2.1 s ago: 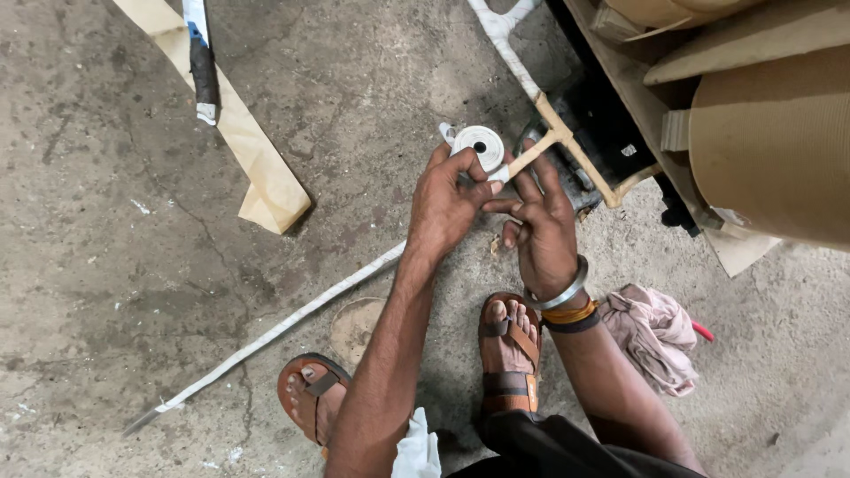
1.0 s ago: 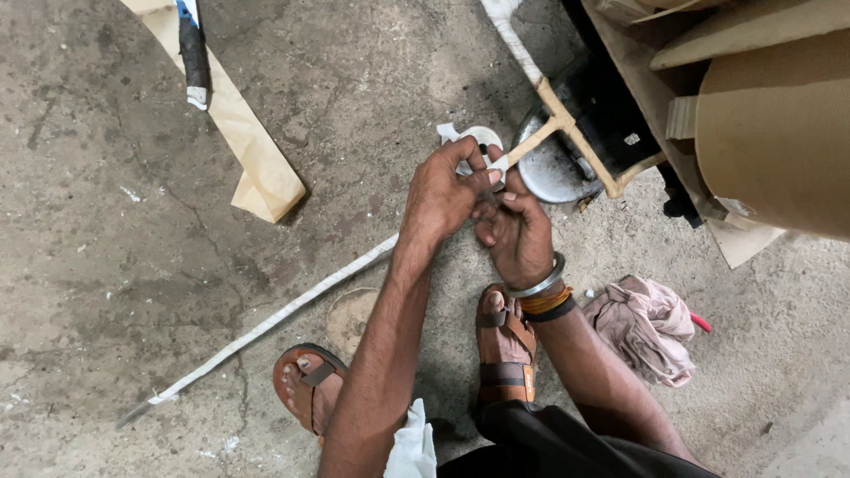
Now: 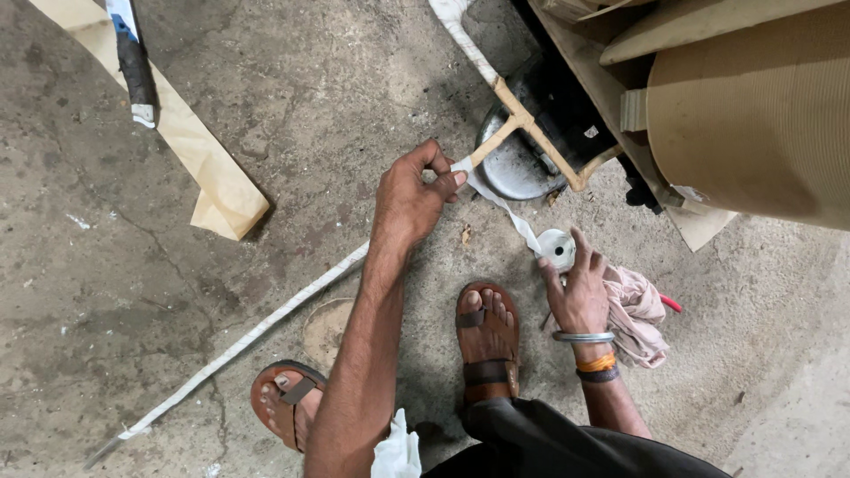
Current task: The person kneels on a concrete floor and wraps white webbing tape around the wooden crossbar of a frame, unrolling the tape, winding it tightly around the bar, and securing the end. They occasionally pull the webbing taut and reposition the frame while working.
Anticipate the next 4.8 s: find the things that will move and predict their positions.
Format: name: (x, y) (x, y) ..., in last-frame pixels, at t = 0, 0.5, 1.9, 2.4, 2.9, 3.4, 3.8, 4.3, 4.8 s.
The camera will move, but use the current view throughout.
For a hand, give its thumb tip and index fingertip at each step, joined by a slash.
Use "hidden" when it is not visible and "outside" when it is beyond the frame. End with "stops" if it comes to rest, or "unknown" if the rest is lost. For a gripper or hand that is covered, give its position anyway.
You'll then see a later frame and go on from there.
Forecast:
roll of white webbing tape: (556, 250) (581, 305) (578, 316) (572, 309) (555, 298) (516, 307) (442, 327) (293, 429) (271, 430)
strip of white webbing tape: (505, 210) (513, 220) (514, 246) (525, 239) (524, 236) (514, 245) (515, 248) (436, 316) (401, 293)
left hand: (463, 175)/(446, 183) (457, 174)/(441, 182) (460, 180)/(448, 186) (461, 178)/(449, 184) (462, 197)/(444, 161) (530, 307)/(504, 283) (459, 302)/(473, 305) (318, 420)/(339, 422) (289, 402)/(301, 417)
right hand: (542, 261)/(580, 228) (585, 310)/(580, 300) (588, 304)/(566, 287) (579, 303)/(572, 287) (559, 296)/(566, 282) (543, 306)/(530, 292) (530, 267)/(529, 274) (511, 242)/(511, 249) (493, 241)/(518, 231)

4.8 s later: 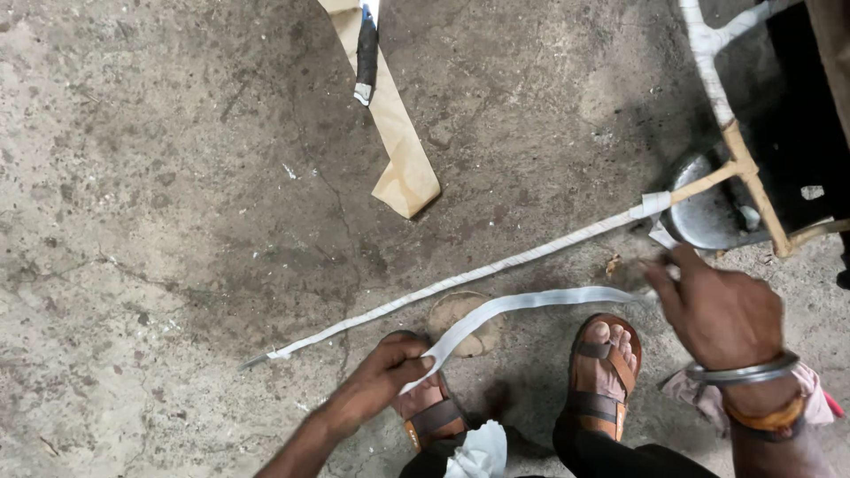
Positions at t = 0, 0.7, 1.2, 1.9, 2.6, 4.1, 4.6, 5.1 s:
roll of white webbing tape: (414, 378) (431, 313) (502, 330) (505, 349) (527, 404) (455, 407) (328, 410) hidden
knife with blue and black handle: (368, 42) (473, 135) (501, 228) (538, 355) (572, 404) (717, 352) (840, 354) (840, 354)
strip of white webbing tape: (545, 297) (507, 265) (608, 282) (599, 285) (599, 290) (571, 282) (589, 355) (661, 334)
left hand: (434, 361)/(436, 376) (442, 307)/(440, 314) (506, 327)/(510, 317) (522, 347)/(484, 297) (553, 401)/(549, 400) (459, 390)/(481, 365) (325, 373)/(344, 357) (424, 340)/(413, 311)
right hand: (645, 274)/(670, 270) (485, 196)/(489, 119) (536, 361)/(519, 358) (521, 326)/(519, 364) (558, 374)/(594, 427) (693, 350)/(715, 332) (690, 288)/(688, 284) (729, 283)/(745, 254)

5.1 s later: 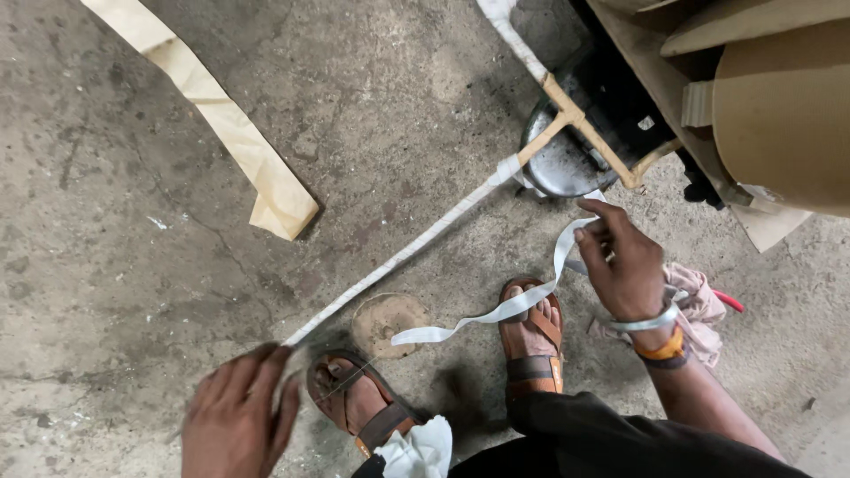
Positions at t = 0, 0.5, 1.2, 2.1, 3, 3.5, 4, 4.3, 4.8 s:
strip of white webbing tape: (531, 297) (544, 297) (545, 291) (549, 241) (540, 265) stops
left hand: (288, 374)/(274, 346) (518, 173)/(494, 187) (514, 175)/(504, 200) (500, 175)/(498, 163) (517, 195)/(511, 184) (533, 199)/(525, 172) (515, 201)/(525, 184) (515, 198)/(527, 179) (515, 204)/(516, 180)
right hand: (578, 232)/(582, 200) (533, 180)/(529, 145) (544, 152)/(545, 165) (569, 99)/(559, 97) (600, 270)/(602, 266) (592, 233)/(604, 203) (537, 200)/(525, 198) (525, 190)/(524, 195) (528, 193)/(526, 200)

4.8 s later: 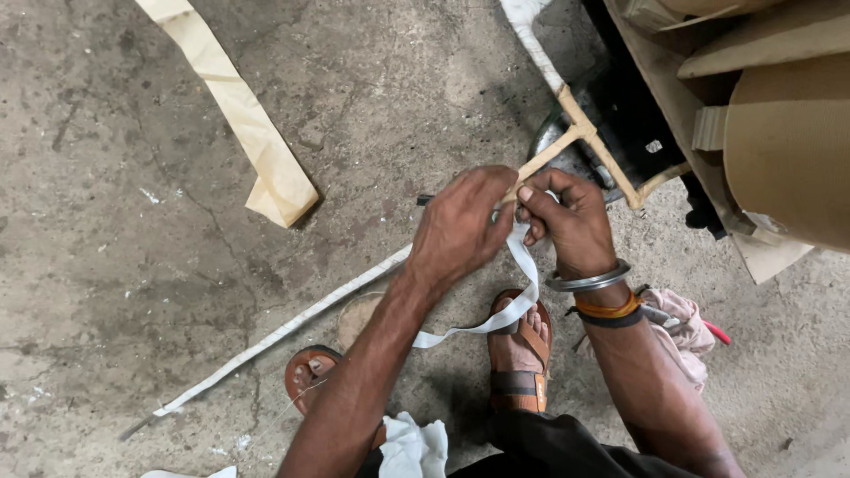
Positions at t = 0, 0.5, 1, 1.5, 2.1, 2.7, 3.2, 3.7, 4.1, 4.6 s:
strip of white webbing tape: (529, 272) (529, 267) (507, 311) (505, 307) (508, 305) (508, 303) (523, 288) (533, 272) (533, 271) (532, 261)
left hand: (508, 197)/(511, 171) (502, 182)/(497, 181) (506, 185)/(486, 186) (504, 181)/(501, 170) (504, 184)/(492, 163) (506, 185)/(494, 164) (507, 183)/(495, 178) (507, 194)/(495, 184) (513, 187)/(496, 179) (513, 186)/(499, 186)
right hand: (523, 189)/(520, 196) (549, 213)/(546, 193) (506, 202)/(507, 170) (502, 200)/(505, 186) (504, 184)/(503, 177) (507, 181)/(505, 174) (520, 185)/(506, 188) (517, 178)/(509, 179) (521, 177)/(510, 183) (556, 215)/(542, 233)

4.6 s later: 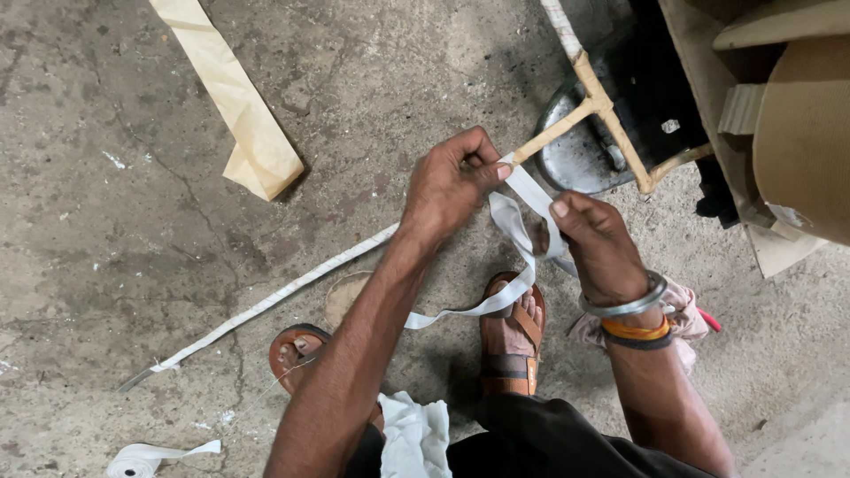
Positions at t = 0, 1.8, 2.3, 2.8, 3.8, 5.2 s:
strip of white webbing tape: (526, 252) (487, 59) (373, 76) (444, 121) (429, 90) (408, 9)
left hand: (510, 171)/(495, 170) (498, 181)/(505, 173) (492, 188)/(500, 177) (498, 187)/(509, 178) (519, 179)/(517, 184) (525, 171)/(524, 173)

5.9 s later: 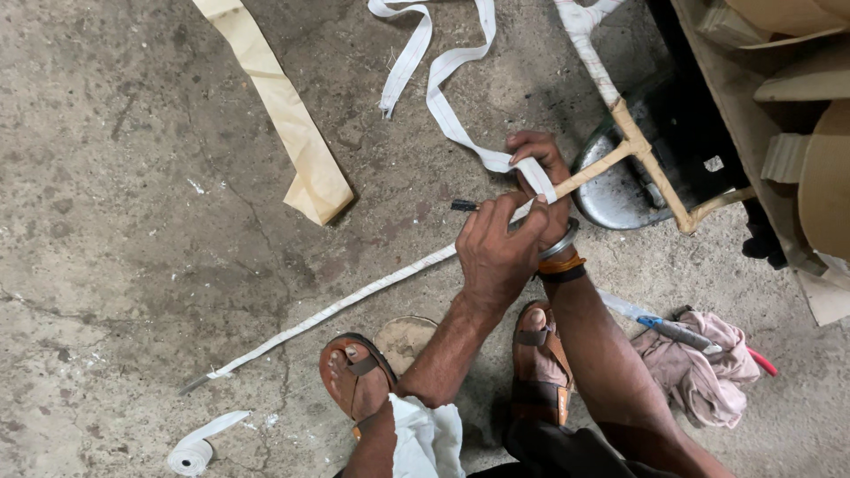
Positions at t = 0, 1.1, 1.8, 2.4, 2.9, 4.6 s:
strip of white webbing tape: (441, 73) (457, 89) (466, 96) (464, 100) (459, 145) (453, 88)
left hand: (538, 211)/(539, 213) (537, 210)/(529, 204) (557, 203)/(544, 200) (540, 208)/(536, 204) (537, 215)/(530, 205) (544, 205)/(534, 206)
right hand: (524, 180)/(517, 167) (549, 167)/(559, 197) (561, 152)/(574, 182) (571, 223)/(572, 230) (583, 261)/(586, 292) unknown

